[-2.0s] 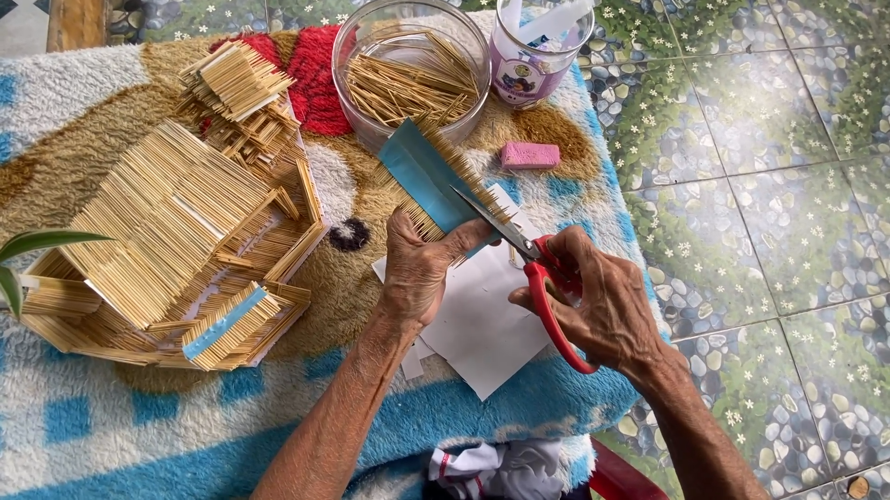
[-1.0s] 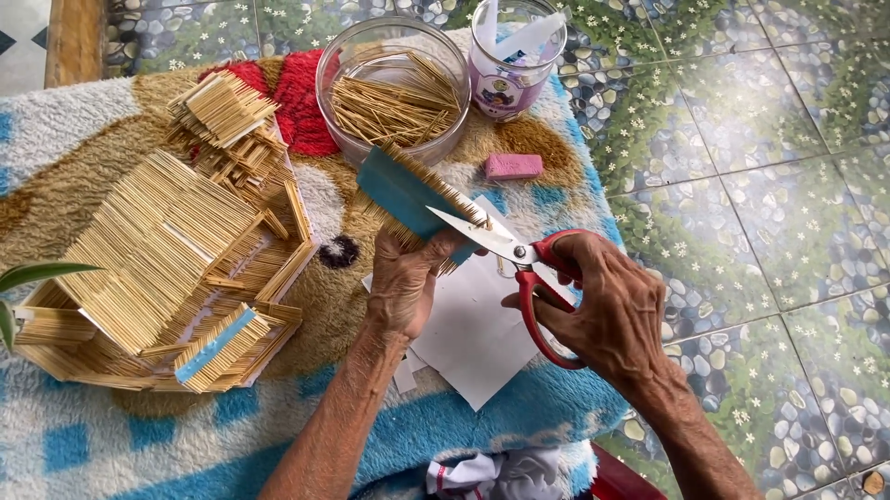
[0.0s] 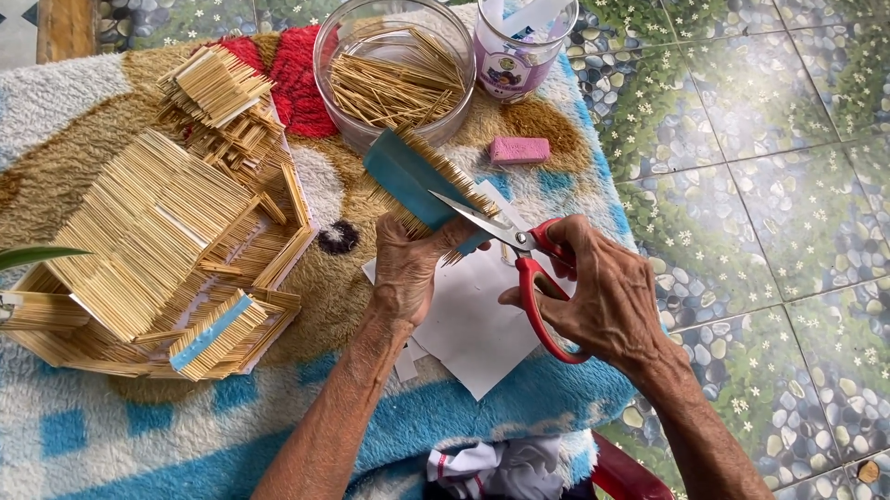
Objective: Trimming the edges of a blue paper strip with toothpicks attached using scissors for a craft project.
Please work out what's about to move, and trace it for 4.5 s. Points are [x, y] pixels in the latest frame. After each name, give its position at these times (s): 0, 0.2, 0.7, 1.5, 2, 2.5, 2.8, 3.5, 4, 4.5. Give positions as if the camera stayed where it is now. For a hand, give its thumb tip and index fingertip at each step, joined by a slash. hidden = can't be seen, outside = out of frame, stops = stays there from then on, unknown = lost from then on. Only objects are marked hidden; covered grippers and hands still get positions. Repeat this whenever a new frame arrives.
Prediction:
red-handled scissors: [530, 250] [529, 251] [523, 248] [526, 247] [524, 239] stops
left hand: [486, 219]/[475, 201] [483, 221]/[474, 204] [486, 219]/[473, 203] [480, 218]/[473, 213] [484, 213]/[470, 198] [474, 213]/[449, 182] [472, 214]/[449, 180] [476, 218]/[446, 178] [480, 215]/[452, 180] [475, 211]/[453, 187]
right hand: [507, 297]/[544, 252] [509, 294]/[541, 252] [493, 308]/[535, 254] [507, 290]/[541, 250] [500, 283]/[539, 244] [490, 290]/[529, 237] [500, 286]/[531, 242] [495, 287]/[530, 243] [507, 285]/[538, 244] [497, 291]/[529, 243]

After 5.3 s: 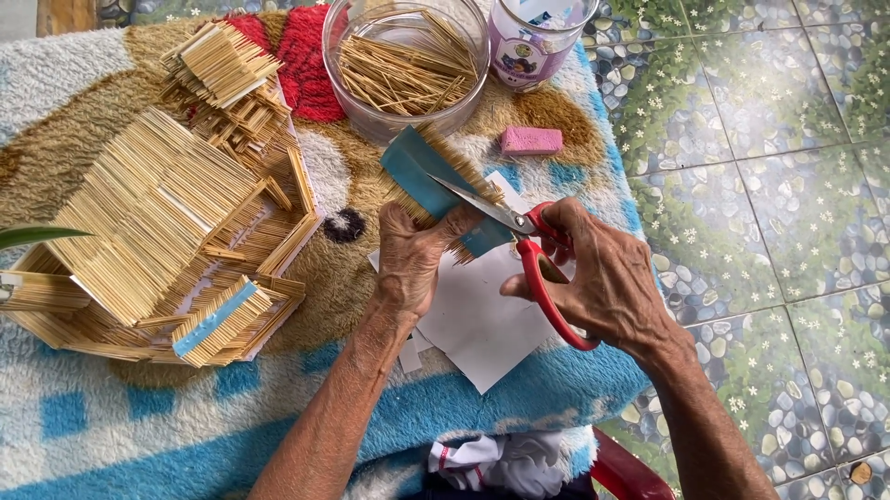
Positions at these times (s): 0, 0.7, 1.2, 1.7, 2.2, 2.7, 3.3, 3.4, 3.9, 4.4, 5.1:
left hand: [490, 202]/[469, 169] [492, 204]/[470, 172] [494, 194]/[474, 170] [474, 206]/[454, 160] [480, 208]/[477, 185] [470, 207]/[458, 174] [473, 213]/[441, 175] [471, 213]/[443, 178] [490, 197]/[468, 176] [489, 198]/[466, 176] [479, 199]/[455, 170]
right hand: [503, 285]/[539, 236] [505, 279]/[541, 241] [516, 261]/[550, 229] [505, 289]/[551, 219] [507, 294]/[550, 219] [510, 291]/[547, 240] [504, 281]/[549, 255] [502, 283]/[547, 257] [502, 283]/[533, 253] [505, 281]/[536, 247] [504, 280]/[534, 238]

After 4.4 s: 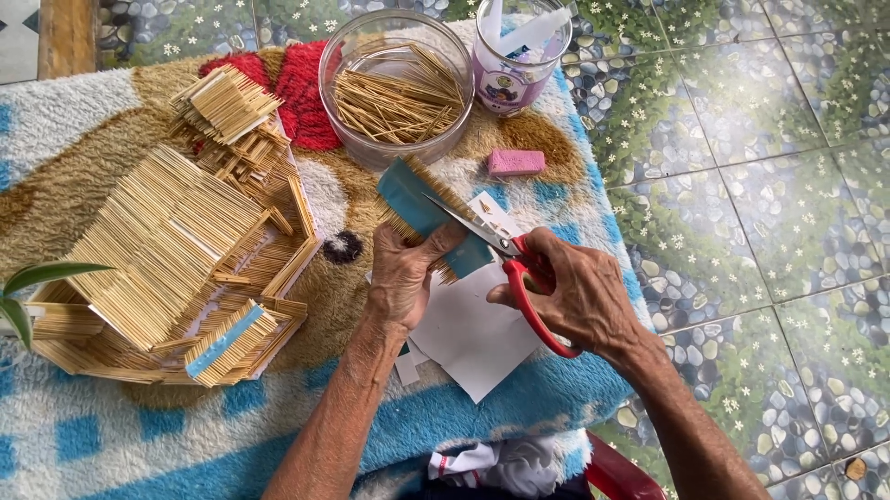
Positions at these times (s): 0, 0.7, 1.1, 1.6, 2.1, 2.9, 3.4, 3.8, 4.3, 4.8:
left hand: [475, 220]/[454, 200] [466, 221]/[443, 194] [465, 230]/[445, 204] [467, 225]/[446, 199] [470, 225]/[448, 197] [471, 223]/[450, 199] [465, 229]/[447, 202] [475, 225]/[456, 200] [466, 227]/[450, 211] [448, 227]/[430, 213]
right hand: [493, 295]/[521, 263] [492, 295]/[519, 254] [510, 286]/[520, 252] [509, 288]/[523, 258] [510, 293]/[521, 261] [508, 291]/[523, 263] [503, 286]/[518, 257] [509, 288]/[519, 260] [517, 284]/[531, 259] [508, 281]/[517, 252]

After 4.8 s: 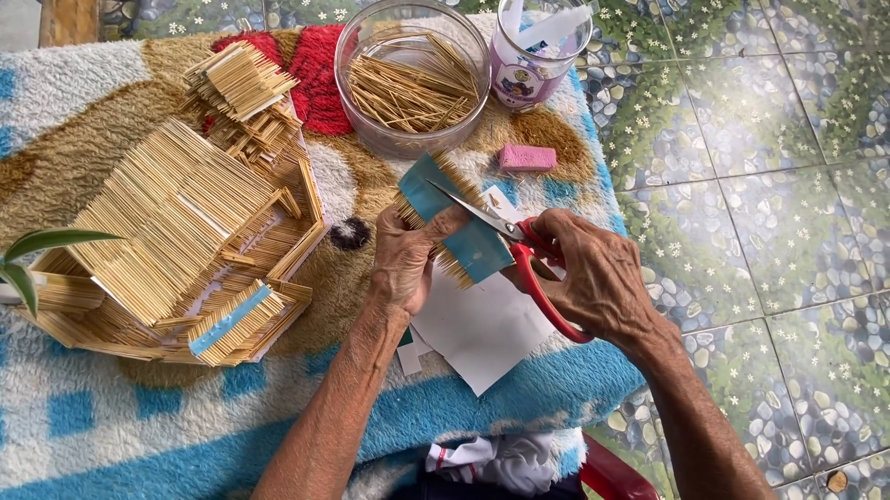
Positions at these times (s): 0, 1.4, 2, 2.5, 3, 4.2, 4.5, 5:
blue paper strip with toothpicks: [455, 219] [457, 221] [475, 220] [464, 228] [462, 225] [462, 230] [467, 232] [479, 249]
red-handled scissors: [523, 239] [515, 236] [537, 241] [525, 240] [521, 242] [523, 249] [528, 250] [546, 256]
left hand: [460, 215]/[443, 201] [477, 216]/[456, 203] [452, 208]/[436, 223] [464, 226]/[446, 217] [472, 201]/[451, 206] [468, 218]/[448, 189] [461, 221]/[443, 207] [478, 233]/[465, 227]
right hand: [519, 272]/[530, 243] [513, 270]/[526, 247] [532, 275]/[551, 256] [517, 273]/[537, 249] [521, 273]/[532, 255] [516, 279]/[528, 264] [522, 281]/[536, 265] [546, 280]/[555, 259]

